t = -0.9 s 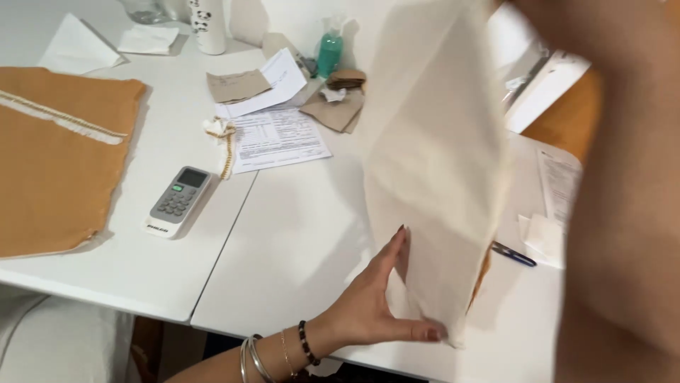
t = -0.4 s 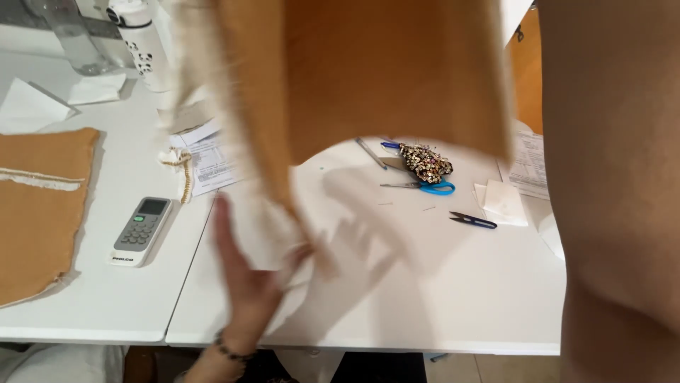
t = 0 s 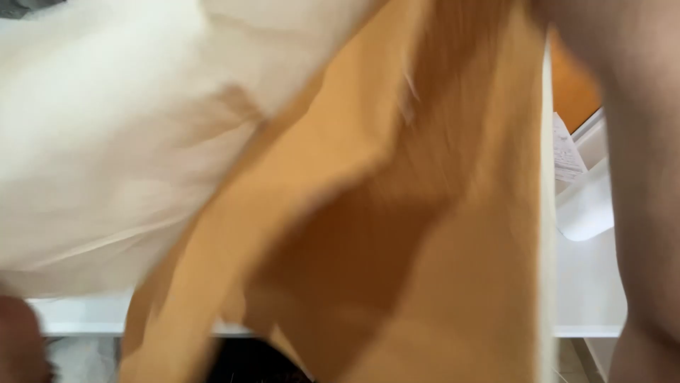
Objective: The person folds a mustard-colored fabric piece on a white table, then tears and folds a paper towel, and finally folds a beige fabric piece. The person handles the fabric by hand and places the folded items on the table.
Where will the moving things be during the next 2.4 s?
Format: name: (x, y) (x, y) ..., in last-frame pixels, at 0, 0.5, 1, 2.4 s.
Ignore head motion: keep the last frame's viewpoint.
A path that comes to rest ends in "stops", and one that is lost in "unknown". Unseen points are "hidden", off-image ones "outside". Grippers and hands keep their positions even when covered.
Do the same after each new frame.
mustard fabric piece with cream lining: (306, 213) (296, 241) (298, 250) (285, 207)

